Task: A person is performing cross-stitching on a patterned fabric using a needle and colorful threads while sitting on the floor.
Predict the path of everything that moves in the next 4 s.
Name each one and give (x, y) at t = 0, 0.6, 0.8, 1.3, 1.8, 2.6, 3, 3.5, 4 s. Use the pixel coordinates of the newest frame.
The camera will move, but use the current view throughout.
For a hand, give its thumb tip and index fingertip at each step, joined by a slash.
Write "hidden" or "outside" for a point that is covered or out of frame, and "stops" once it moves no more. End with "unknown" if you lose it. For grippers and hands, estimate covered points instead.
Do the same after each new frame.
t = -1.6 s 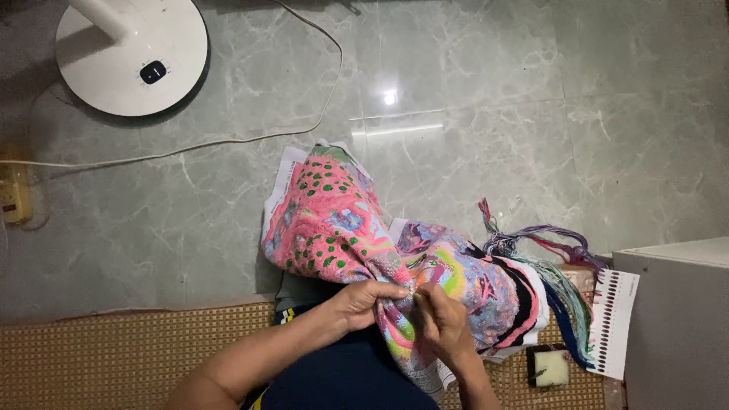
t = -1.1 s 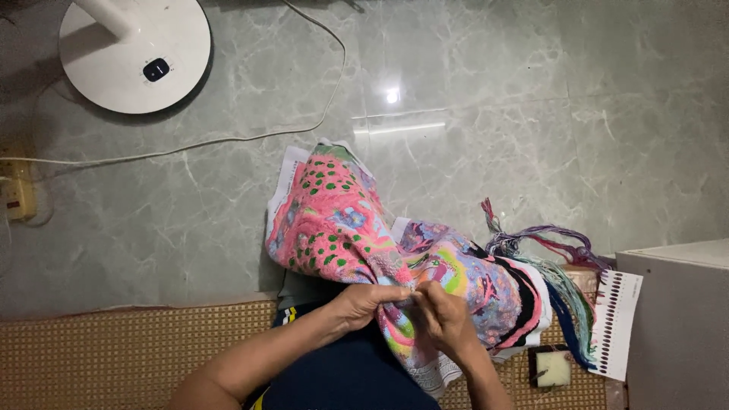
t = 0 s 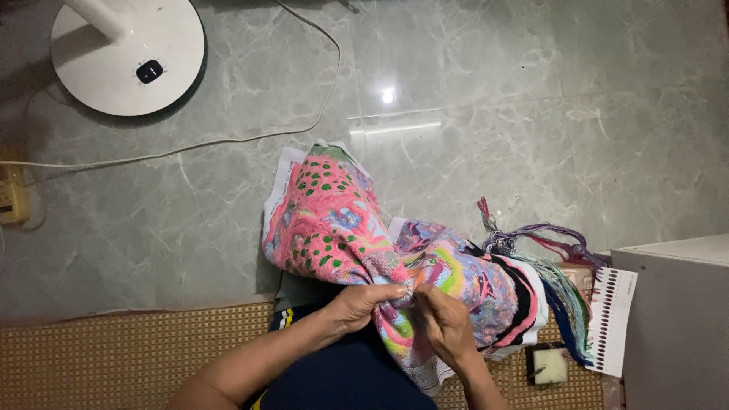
sewing needle with white thread: (412, 290) (413, 290) (408, 287) (469, 272) (461, 266) (450, 257) (525, 254) (503, 314) (440, 295)
left hand: (400, 294)/(409, 291) (402, 296)/(410, 295) (404, 298)/(412, 289) (404, 302)/(412, 295) (399, 301)/(408, 291) (398, 303)/(408, 297) (405, 302)/(415, 290) (428, 301)/(439, 297) (427, 300)/(439, 300)
right hand: (420, 302)/(411, 294) (418, 297)/(417, 294) (409, 304)/(410, 283) (490, 251)/(487, 257) (675, 267)/(667, 275) (451, 262)/(451, 265) (533, 255)/(534, 255) (507, 319)/(507, 310) (443, 311)/(447, 294)

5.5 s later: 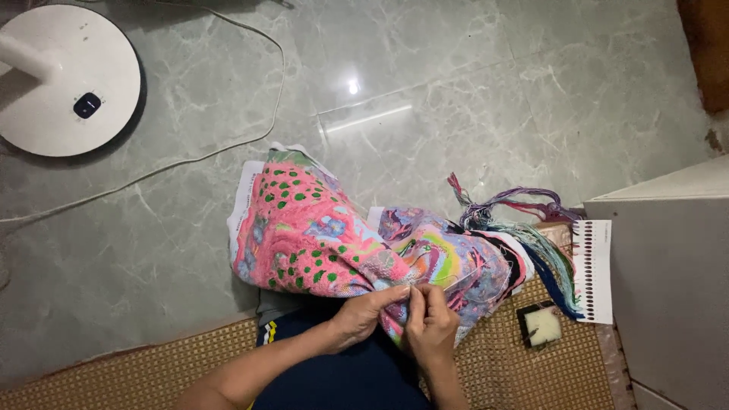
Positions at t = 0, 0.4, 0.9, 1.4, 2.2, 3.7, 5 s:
sewing needle with white thread: (411, 285) (407, 280) (405, 286) (401, 290) (401, 299) (397, 300) (395, 300)
left hand: (403, 292)/(415, 293) (399, 281)/(412, 286) (399, 283)/(404, 287) (391, 283)/(397, 283) (392, 295)/(404, 294) (391, 292)/(399, 298) (388, 292)/(391, 297)
right hand: (416, 294)/(416, 291) (409, 296)/(416, 280) (406, 294)/(412, 294) (402, 299)/(409, 295) (402, 307)/(409, 301) (397, 308)/(395, 304) (396, 310)/(395, 306)

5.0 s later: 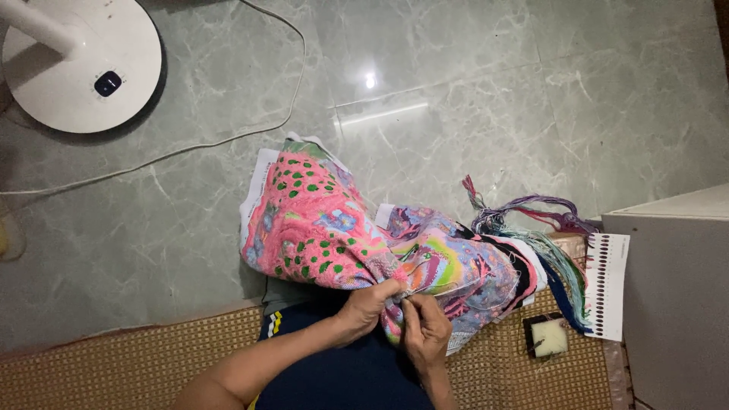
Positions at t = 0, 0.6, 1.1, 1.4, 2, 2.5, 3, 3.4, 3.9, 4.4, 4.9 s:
sewing needle with white thread: (406, 296) (409, 296) (412, 295) (413, 296) (417, 296) (405, 293) (397, 293) (480, 228) (443, 257) (412, 282) (527, 208)
left hand: (399, 287)/(401, 292) (402, 294)/(413, 297) (402, 295)/(412, 297) (400, 295)/(412, 298) (394, 304)/(400, 301) (395, 306)/(404, 299) (394, 309)/(404, 306) (396, 309)/(402, 296) (394, 307)/(400, 291) (394, 309)/(400, 308) (392, 309)/(403, 299)
right hand: (407, 306)/(405, 302) (407, 305)/(407, 301) (411, 304)/(408, 301) (410, 303)/(409, 300) (423, 302)/(423, 291) (409, 291)/(410, 295) (402, 295)/(401, 296) (515, 196)/(516, 204) (654, 206)/(637, 199) (421, 281)/(417, 285) (535, 204)/(534, 208)

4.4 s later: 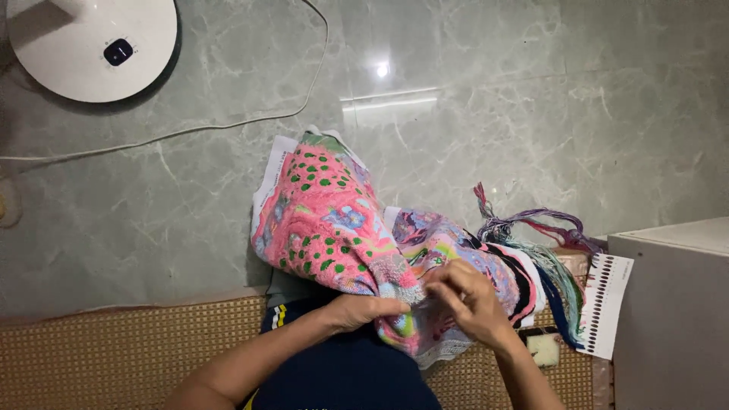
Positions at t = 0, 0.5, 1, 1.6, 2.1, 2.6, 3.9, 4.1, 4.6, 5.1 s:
sewing needle with white thread: (425, 285) (547, 218) (482, 277) (421, 296) stops
left hand: (402, 309)/(408, 309) (401, 310)/(412, 300) (407, 303)/(416, 298) (406, 298)/(414, 300) stops
right hand: (434, 284)/(430, 287) (555, 215)/(553, 218) (487, 281)/(479, 278) (430, 314)/(428, 294) (428, 315)/(425, 294) (427, 312)/(425, 294) (429, 311)/(426, 294) (428, 311)/(426, 294) (426, 310)/(426, 292) (425, 303)/(427, 288)

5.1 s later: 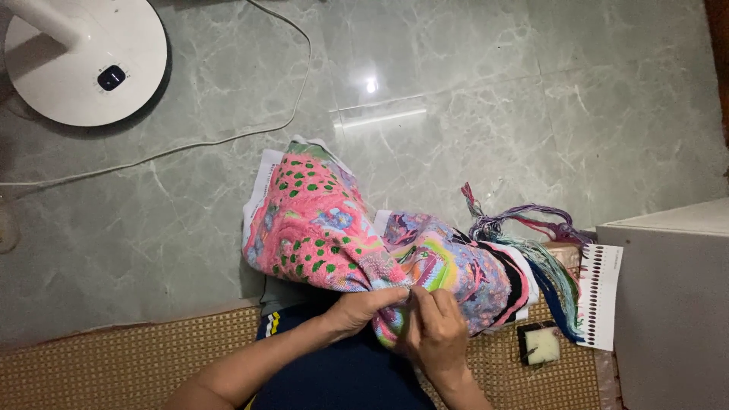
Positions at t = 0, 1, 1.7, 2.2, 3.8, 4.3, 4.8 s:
left hand: (400, 296)/(409, 296) (398, 294)/(407, 295) (399, 296)/(407, 299) (399, 296)/(409, 296) (400, 299)/(411, 294) (398, 296)/(401, 275) (397, 289)/(405, 285)

